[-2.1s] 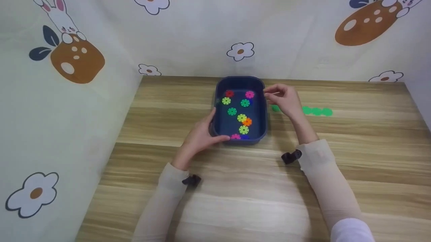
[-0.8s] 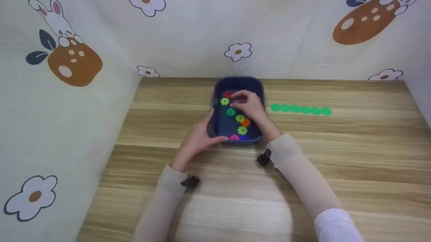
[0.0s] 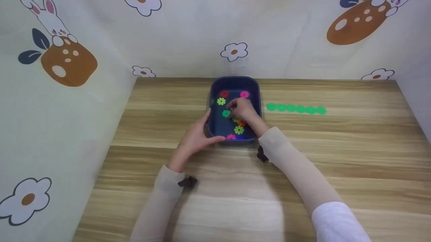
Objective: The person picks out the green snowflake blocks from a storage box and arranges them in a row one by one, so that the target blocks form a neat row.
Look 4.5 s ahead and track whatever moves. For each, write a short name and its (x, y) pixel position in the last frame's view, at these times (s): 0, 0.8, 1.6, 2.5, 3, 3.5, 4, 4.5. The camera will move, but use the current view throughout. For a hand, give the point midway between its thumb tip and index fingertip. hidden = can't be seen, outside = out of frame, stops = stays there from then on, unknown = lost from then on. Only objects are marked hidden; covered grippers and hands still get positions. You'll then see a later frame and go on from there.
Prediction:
green snowflake block: (226, 114) (224, 113) (222, 110) (237, 94) (265, 86) (300, 86) (326, 96) (333, 105)
right hand: (225, 115) (224, 112) (221, 107) (237, 92) (266, 85) (302, 85) (328, 95) (333, 105)

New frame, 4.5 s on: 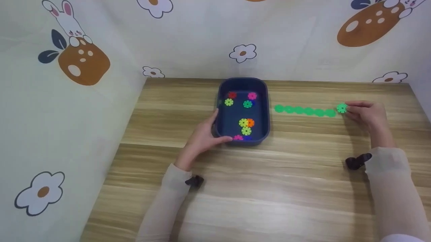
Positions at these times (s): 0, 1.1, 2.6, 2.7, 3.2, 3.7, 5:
green snowflake block: (248, 104) (248, 104) (248, 104) (248, 104) (248, 104) (248, 104) (233, 123)
right hand: (342, 107) (344, 109) (299, 90) (294, 90) (272, 91) (247, 94) (230, 124)

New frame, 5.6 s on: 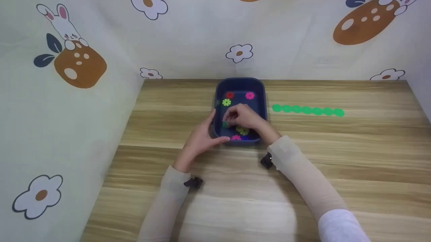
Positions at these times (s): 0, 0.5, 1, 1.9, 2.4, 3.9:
green snowflake block: (226, 124) (225, 122) (225, 118) (242, 103) (264, 92) (346, 100)
right hand: (223, 125) (222, 120) (222, 116) (240, 100) (263, 90) (346, 99)

